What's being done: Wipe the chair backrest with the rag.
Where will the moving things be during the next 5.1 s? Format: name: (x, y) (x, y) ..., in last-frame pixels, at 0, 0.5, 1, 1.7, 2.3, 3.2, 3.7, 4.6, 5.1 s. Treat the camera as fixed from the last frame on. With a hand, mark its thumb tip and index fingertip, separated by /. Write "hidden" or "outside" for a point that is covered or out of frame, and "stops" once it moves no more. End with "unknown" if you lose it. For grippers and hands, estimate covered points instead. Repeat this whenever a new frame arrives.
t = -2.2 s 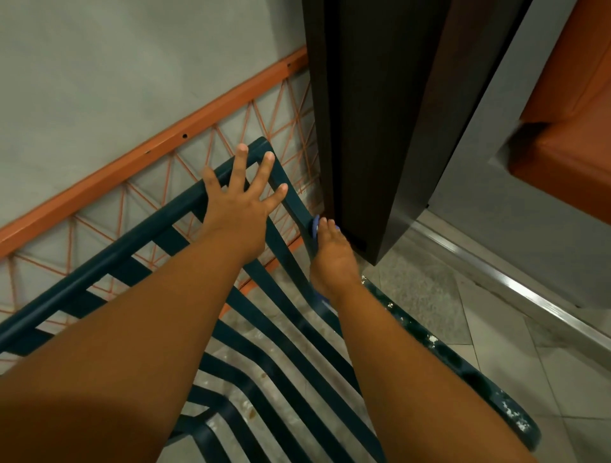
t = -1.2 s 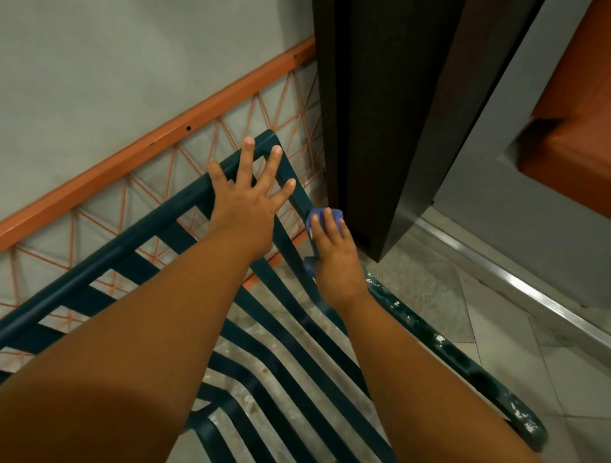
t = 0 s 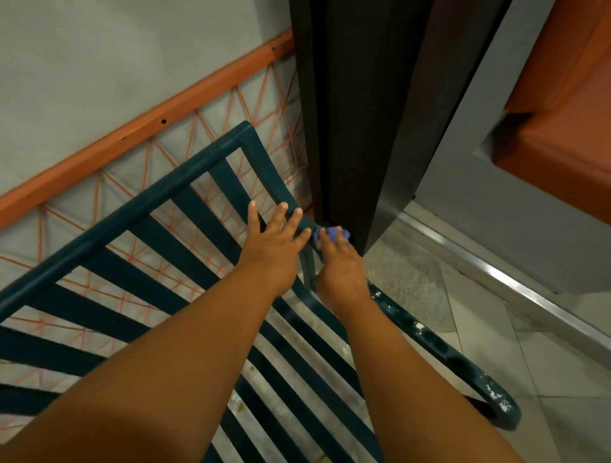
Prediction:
blue rag: (331, 238) (336, 246) (350, 264) (346, 270) (374, 289) (398, 297) (419, 345) (389, 344) (410, 318)
left hand: (279, 258)/(311, 218) (285, 268)/(310, 221) (278, 275)/(308, 223) (288, 266)/(314, 222) (283, 266)/(314, 223) (326, 314)/(355, 264) (324, 314)/(356, 264) stops
right hand: (327, 270)/(328, 220) (328, 275)/(335, 233) (343, 296)/(346, 252) (350, 300)/(333, 264) (374, 315)/(361, 292) (370, 308)/(380, 279) (403, 292)/(399, 303) (388, 315)/(394, 298) (413, 366)/(397, 318)

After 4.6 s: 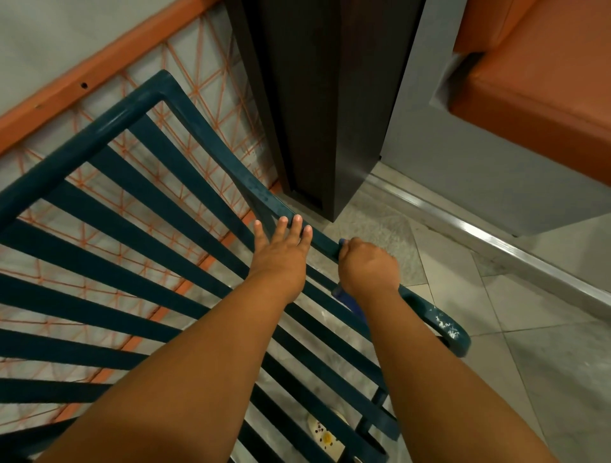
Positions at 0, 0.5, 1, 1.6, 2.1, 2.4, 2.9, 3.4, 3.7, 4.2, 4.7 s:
blue rag: (347, 294) (365, 266) (388, 309) (357, 255) (401, 292) (403, 288) (401, 287) (392, 290) (392, 311) (420, 331) (405, 320)
left hand: (279, 276)/(307, 218) (277, 276)/(308, 220) (277, 277)/(308, 220) (277, 275)/(308, 219) (309, 297)/(345, 238) (325, 298)/(360, 245) (326, 301)/(360, 246) (325, 301)/(361, 247) (326, 305)/(361, 248) (328, 306)/(363, 248) (351, 322)/(399, 268)
right hand: (345, 266)/(351, 250) (370, 311)/(352, 267) (383, 267)/(387, 273) (345, 272)/(349, 240) (410, 303)/(428, 258) (393, 306)/(395, 270) (396, 339)/(381, 288) (389, 315)/(394, 277) (404, 303)/(405, 300) (431, 291)/(424, 308) (425, 291)/(423, 302)

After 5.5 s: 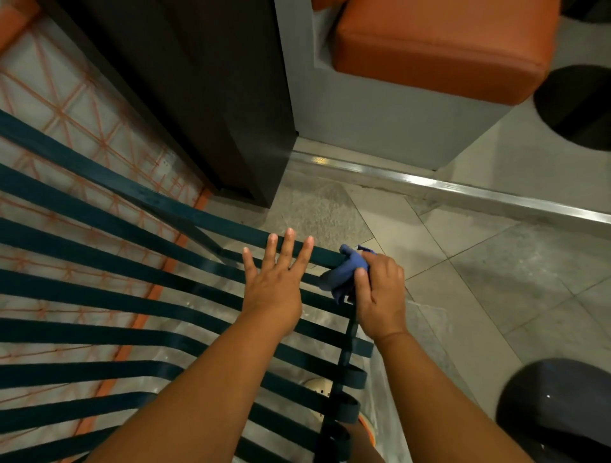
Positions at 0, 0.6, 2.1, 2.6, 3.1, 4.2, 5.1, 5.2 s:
blue rag: (346, 272) (355, 283) (360, 278) (369, 262) (404, 326) (371, 310) stops
left hand: (277, 294)/(308, 231) (276, 294)/(309, 232) (282, 296)/(310, 234) (325, 291)/(332, 238) (360, 272)/(374, 232) (390, 274)/(400, 234) stops
right hand: (362, 267)/(357, 258) (378, 259)/(365, 259) (379, 271)/(367, 257) (355, 276)/(352, 253) (430, 320)/(411, 313) (380, 291)/(370, 295) (374, 293)/(367, 297) (372, 288)/(364, 295)

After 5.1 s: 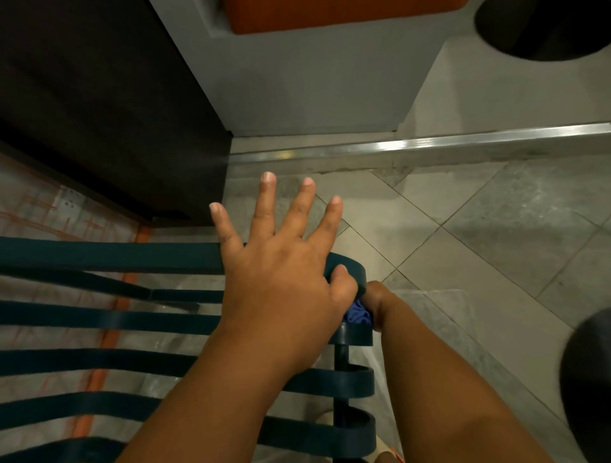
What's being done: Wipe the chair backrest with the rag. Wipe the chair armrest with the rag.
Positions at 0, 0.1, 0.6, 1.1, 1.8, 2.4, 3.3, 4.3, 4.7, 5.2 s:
blue rag: (357, 313) (358, 314) (351, 275) (247, 284) (193, 278) (196, 264) (210, 247) (360, 292) (258, 243) (48, 241)
left hand: (344, 257)/(340, 178) (345, 255)/(340, 177) (325, 239)/(315, 148) (161, 253)/(146, 217) (108, 224)/(99, 209) (227, 304)/(239, 248) (85, 305)/(89, 217) (197, 259)/(146, 244) (140, 272)/(134, 236) outside
right hand: (356, 292)/(348, 300) (351, 286)/(342, 298) (359, 278)/(340, 237) (292, 231)/(248, 219) (259, 291)/(257, 273) (309, 227)/(282, 224) (186, 300)/(171, 238) (364, 258)/(349, 267) (226, 284)/(216, 228) (50, 273)/outside

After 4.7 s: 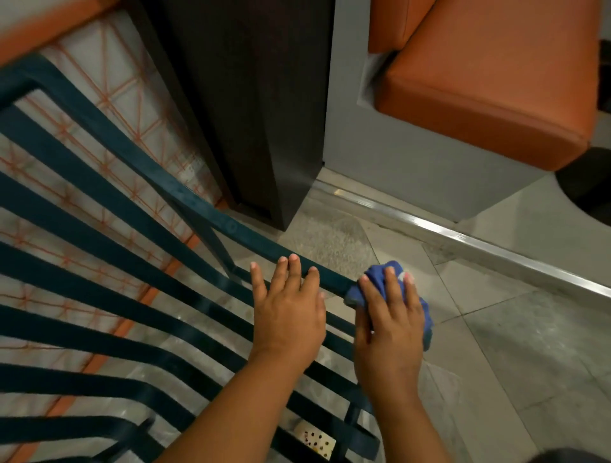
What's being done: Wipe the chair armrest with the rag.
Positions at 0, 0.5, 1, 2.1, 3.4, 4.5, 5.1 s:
blue rag: (388, 295) (265, 235) (191, 189) outside outside outside outside
left hand: (324, 284)/(314, 256) (196, 225)/(191, 184) (22, 155)/outside outside unknown
right hand: (355, 308)/(365, 274) (251, 252)/(237, 206) (179, 205)/(171, 157) outside outside outside outside

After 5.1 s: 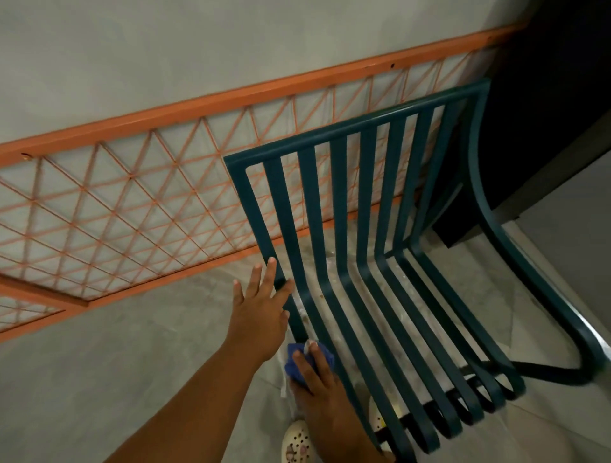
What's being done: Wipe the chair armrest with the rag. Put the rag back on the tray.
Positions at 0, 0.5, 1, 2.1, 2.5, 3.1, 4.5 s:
blue rag: (307, 362) (305, 368) (316, 393) (330, 448) outside outside outside
left hand: (287, 304)/(293, 272) (312, 329)/(287, 275) (308, 334)/(289, 276) (339, 404)/(317, 346) (346, 417)/(319, 356) (346, 414)/(319, 387) outside
right hand: (298, 424)/(287, 385) (297, 371)/(308, 343) (304, 400)/(322, 363) (329, 461)/(355, 406) outside outside outside

